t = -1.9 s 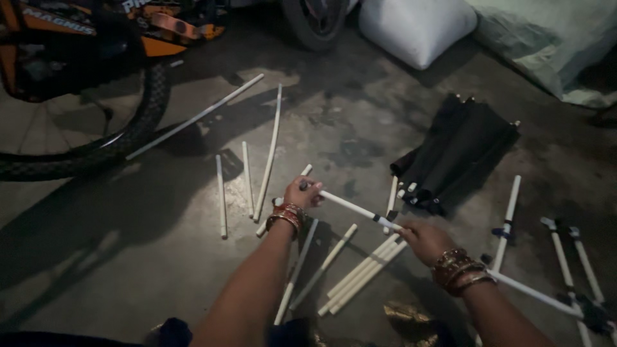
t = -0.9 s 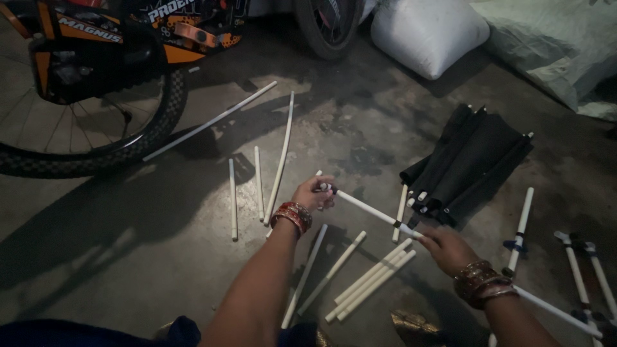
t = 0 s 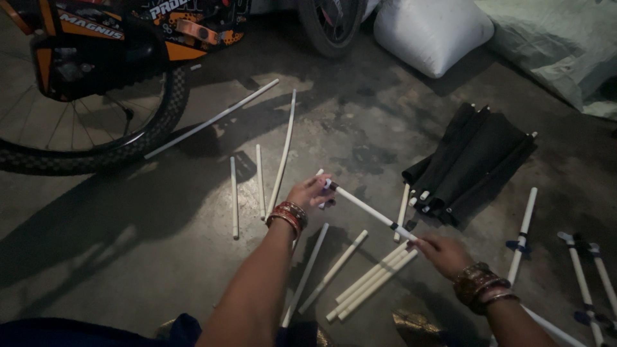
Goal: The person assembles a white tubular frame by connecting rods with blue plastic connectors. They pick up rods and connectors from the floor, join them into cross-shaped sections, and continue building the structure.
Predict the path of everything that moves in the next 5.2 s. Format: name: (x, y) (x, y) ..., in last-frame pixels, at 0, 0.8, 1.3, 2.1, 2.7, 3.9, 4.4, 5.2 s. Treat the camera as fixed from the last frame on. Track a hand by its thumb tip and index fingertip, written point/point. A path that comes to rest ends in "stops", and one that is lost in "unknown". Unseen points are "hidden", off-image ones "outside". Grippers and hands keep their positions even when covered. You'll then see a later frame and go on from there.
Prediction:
white jointed pole with blue connectors: (446, 258) (436, 251) (440, 257) (439, 266) (453, 251) stops
white jointed pole with blue connectors: (515, 267) (515, 267) (515, 267) (515, 267) (515, 267) (464, 220) (450, 221) (445, 230)
blue and white plastic connector: (329, 185) (345, 170) (346, 196) (357, 199) (343, 202) stops
blue and white plastic connector: (326, 203) (326, 203) (326, 203) (325, 197) (326, 200) (318, 186) (321, 195) (316, 195)
left hand: (322, 178)/(329, 176) (285, 188)/(283, 180) (292, 213)/(295, 204) (315, 213)/(323, 210) (326, 202)/(327, 194) (317, 184)/(315, 179) (317, 196)/(317, 187) (315, 195)/(305, 190)
right hand: (420, 243)/(414, 249) (417, 231)/(420, 233) (423, 247)/(426, 253) (416, 257)/(423, 262) (467, 255)/(476, 250) (477, 226)/(466, 219) (474, 231)/(468, 225) (456, 244)/(459, 245)

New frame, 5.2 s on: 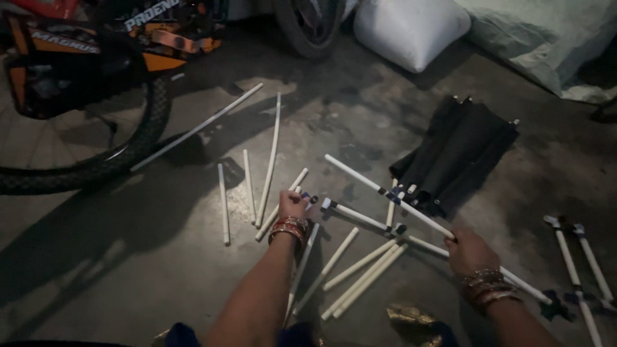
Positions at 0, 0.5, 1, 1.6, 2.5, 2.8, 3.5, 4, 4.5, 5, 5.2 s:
white jointed pole with blue connectors: (435, 226) (445, 232) (417, 255) (426, 263) (433, 269) (433, 269) (435, 261) (439, 255) (457, 251) (506, 197) (514, 212)
blue and white plastic connector: (308, 199) (301, 193) (290, 197) (300, 203) (308, 210) (309, 209) (309, 206) (311, 193) (324, 173) (343, 86) (344, 82)
left hand: (307, 198)/(297, 194) (301, 193)/(293, 190) (297, 194)/(294, 190) (309, 201)/(306, 200) (315, 213)/(314, 211) (317, 213)/(317, 212) (317, 210)/(313, 208) (320, 200)/(319, 199) (333, 179)/(332, 180) (353, 100)/(351, 100) (365, 91)/(362, 92)
right hand: (447, 239)/(451, 240) (449, 243)/(459, 247) (417, 260)/(426, 258) (432, 276)/(439, 277) (445, 281)/(447, 271) (448, 283)/(448, 276) (448, 272)/(448, 270) (455, 260)/(451, 251) (461, 259)/(471, 267) (503, 205)/(513, 211) (504, 213)/(514, 220)

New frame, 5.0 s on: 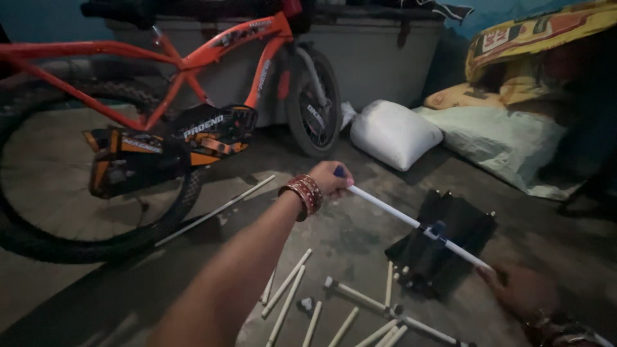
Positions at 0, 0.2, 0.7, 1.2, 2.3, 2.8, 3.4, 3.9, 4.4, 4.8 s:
white jointed pole with blue connectors: (472, 259) (477, 270) (481, 286) (478, 300) (449, 323) (477, 338) (493, 346) (494, 345) (485, 343) (487, 343)
blue and white plastic connector: (341, 173) (342, 171) (342, 193) (328, 213) (333, 246) (352, 244) (364, 247) (360, 246) (356, 241) (360, 244)
left hand: (349, 184)/(348, 184) (357, 178)/(356, 178) (352, 198)/(351, 198) (335, 216)/(333, 216) (342, 249)/(342, 249) (361, 247)/(359, 248) (374, 249)/(370, 253) (372, 247)/(369, 252) (369, 244)/(364, 246) (368, 236)/(366, 245)
right hand: (481, 271)/(493, 278) (483, 279)/(495, 287) (485, 296)/(494, 297) (482, 310)/(492, 314) (454, 331)/(453, 329) (471, 339)/(472, 346) outside outside (479, 343)/outside (478, 341)/outside

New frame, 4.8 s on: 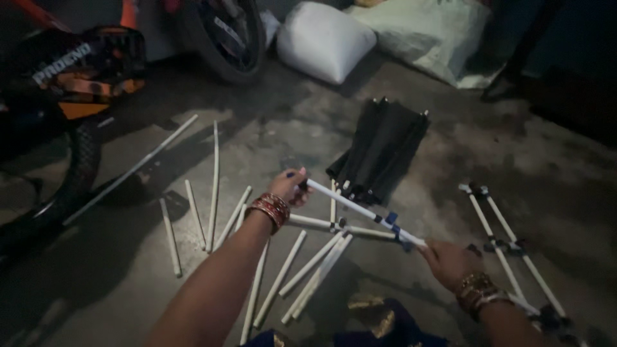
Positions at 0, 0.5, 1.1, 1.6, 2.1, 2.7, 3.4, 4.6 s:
white jointed pole with blue connectors: (424, 246) (427, 242) (425, 236) (422, 239) (419, 237) (421, 235) (422, 231) (416, 226)
blue and white plastic connector: (297, 179) (297, 175) (289, 168) (285, 186) (291, 175) (293, 172) (295, 166) (289, 176)
left hand: (304, 169)/(305, 178) (307, 169)/(305, 180) (299, 173)/(296, 168) (290, 172)/(298, 170) (291, 164)/(297, 173) (296, 163)/(297, 171) (302, 163)/(300, 164) (297, 175)/(295, 178)
right hand: (417, 246)/(425, 253) (423, 245)/(430, 251) (423, 239)/(430, 245) (419, 244)/(426, 253) (415, 241)/(424, 251) (417, 238)/(426, 248) (417, 234)/(427, 246) (407, 227)/(415, 236)

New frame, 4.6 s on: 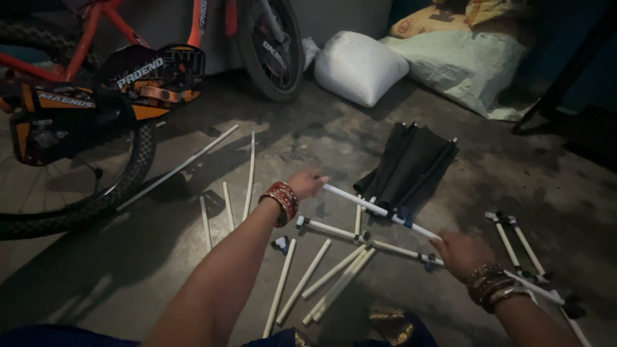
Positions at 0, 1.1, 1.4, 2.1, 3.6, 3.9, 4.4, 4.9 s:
white jointed pole with blue connectors: (439, 239) (443, 246) (442, 247) (433, 238) (457, 271) (456, 261) (448, 264) (416, 257)
blue and white plastic connector: (319, 181) (322, 185) (322, 181) (318, 171) (351, 210) (349, 207) (322, 195) hidden
left hand: (327, 180)/(324, 184) (324, 167)/(326, 179) (319, 169)/(324, 173) (312, 164)/(311, 161) (353, 208)/(354, 206) (355, 182)/(346, 196) (318, 183)/(317, 194) (276, 201)/(275, 200)
right hand: (430, 239)/(437, 249) (408, 231)/(415, 229) (408, 230)/(416, 234) (402, 224)/(409, 225) (369, 225)/(368, 226) (371, 224)/(368, 219) (369, 221)/(370, 216) (355, 233)/(359, 226)

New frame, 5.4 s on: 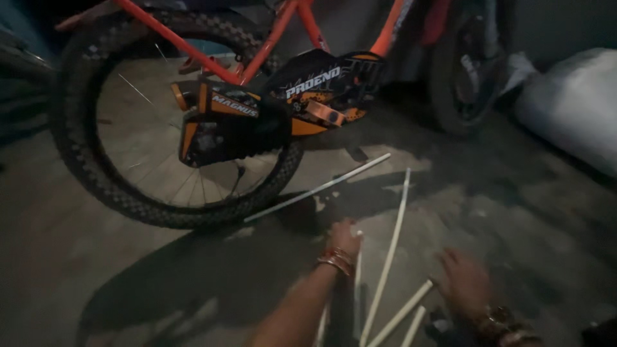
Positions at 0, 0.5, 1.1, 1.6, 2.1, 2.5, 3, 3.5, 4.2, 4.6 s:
short white rod: hidden hidden hidden hidden hidden hidden hidden (387, 149) (364, 183) (341, 175)
left hand: (360, 237)/(352, 224) (331, 190)/(328, 179) (325, 149)/(313, 148) (304, 148)/(294, 143) (336, 179)/(328, 171) (370, 195)/(362, 186) (383, 196)/(376, 187) (390, 200)/(384, 193) (364, 201)/(360, 191) (336, 188)/(331, 181)
right hand: (434, 280)/(439, 255) (360, 215)/(364, 198) (388, 189)/(393, 175) (400, 186)/(404, 171) (397, 192)/(399, 173) (397, 197)/(401, 176) (421, 194)/(426, 180) (423, 198)/(430, 182) (415, 203)/(417, 193) (482, 259)/(485, 241)

